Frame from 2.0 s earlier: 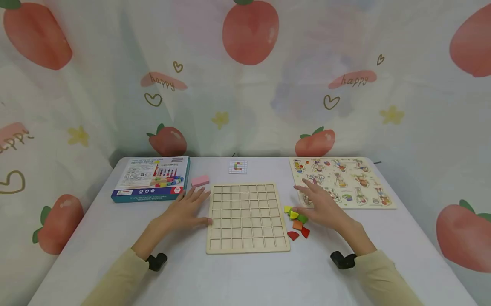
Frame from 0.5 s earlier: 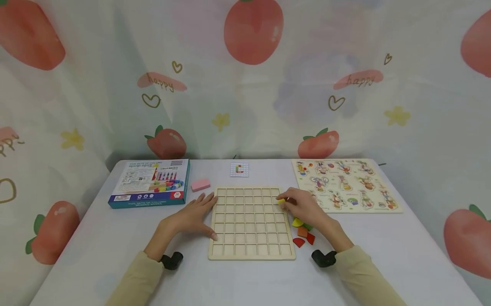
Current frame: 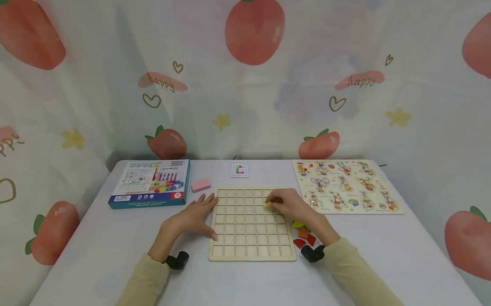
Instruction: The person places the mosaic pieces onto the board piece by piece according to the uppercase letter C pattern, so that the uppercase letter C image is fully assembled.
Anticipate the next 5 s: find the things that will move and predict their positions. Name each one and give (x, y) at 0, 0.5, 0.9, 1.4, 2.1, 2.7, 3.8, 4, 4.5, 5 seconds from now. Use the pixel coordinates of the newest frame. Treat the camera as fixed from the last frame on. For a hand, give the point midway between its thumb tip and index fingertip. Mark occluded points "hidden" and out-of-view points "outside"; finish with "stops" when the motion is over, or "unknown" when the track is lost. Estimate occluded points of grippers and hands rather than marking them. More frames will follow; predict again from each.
yellow quarter-circle mosaic piece: (268, 205) (261, 201) stops
red square mosaic piece: hidden hidden hidden hidden hidden hidden (308, 221) (309, 222) (303, 221) (285, 208)
right hand: (276, 204) (269, 199) (263, 197) (265, 198) (286, 204) (303, 218) (311, 223) (312, 224) (308, 216) (292, 205)

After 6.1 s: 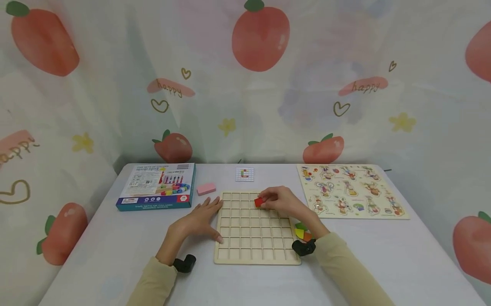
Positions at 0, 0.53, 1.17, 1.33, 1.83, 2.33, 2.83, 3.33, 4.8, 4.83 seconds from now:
yellow quarter-circle mosaic piece: (299, 233) (299, 233) (299, 233) (299, 233) (299, 233) (299, 233) (299, 231) (300, 234) (261, 206) (260, 206)
right hand: (269, 201) (264, 203) (264, 204) (264, 204) (279, 208) (300, 218) (306, 231) (307, 235) (270, 204) (269, 204)

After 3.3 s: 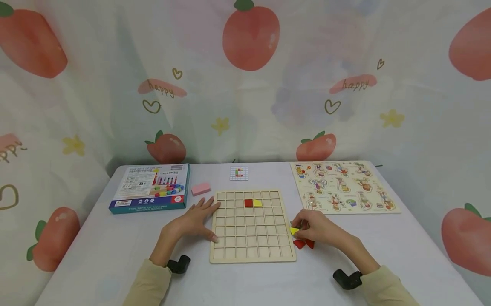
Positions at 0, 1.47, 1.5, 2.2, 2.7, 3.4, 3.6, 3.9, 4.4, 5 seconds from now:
yellow quarter-circle mosaic piece: (295, 230) (255, 205) (254, 205) (241, 201) stops
right hand: (301, 231) (264, 203) (263, 202) (250, 199) (248, 201) (260, 198) (269, 201) (281, 207) (298, 217) (301, 223)

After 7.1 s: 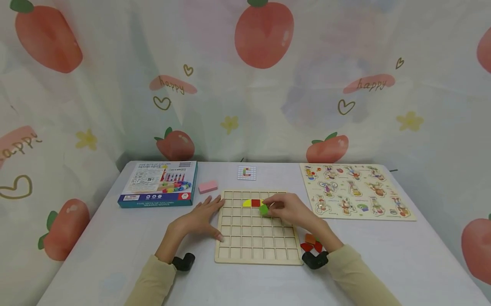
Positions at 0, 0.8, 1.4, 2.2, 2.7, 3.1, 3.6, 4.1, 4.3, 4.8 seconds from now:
green square mosaic piece: (264, 209) (247, 209) stops
green square mosaic piece: hidden hidden hidden hidden hidden hidden (319, 236) (319, 237) (320, 235) (308, 227)
right hand: (274, 208) (257, 208) (256, 210) (269, 212) (292, 221) (309, 229) (325, 234) (329, 238) (329, 237) (318, 224)

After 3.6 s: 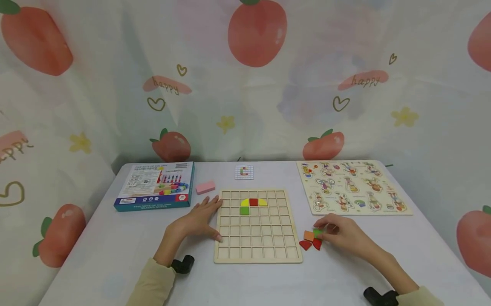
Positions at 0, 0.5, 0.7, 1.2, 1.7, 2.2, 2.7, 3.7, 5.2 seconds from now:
green square mosaic piece: (318, 233) (318, 234) (318, 233) (306, 225) (286, 219) (268, 216) (254, 216) (245, 219) (244, 220)
right hand: (323, 231) (328, 235) (327, 234) (316, 222) (296, 217) (278, 214) (264, 216) (256, 220) (303, 233)

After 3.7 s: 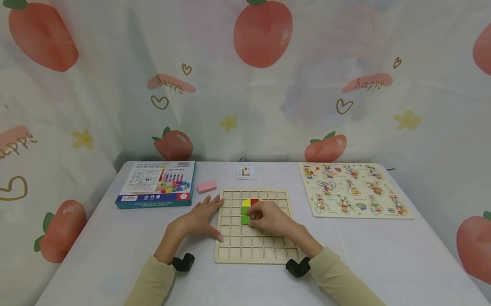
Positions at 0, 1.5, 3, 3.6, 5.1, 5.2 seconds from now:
red quarter-circle mosaic piece: (306, 247) (306, 247) (305, 241) (287, 229) (247, 230) (246, 230)
right hand: (257, 220) (304, 234) (310, 243) (293, 226) (253, 227) (252, 227)

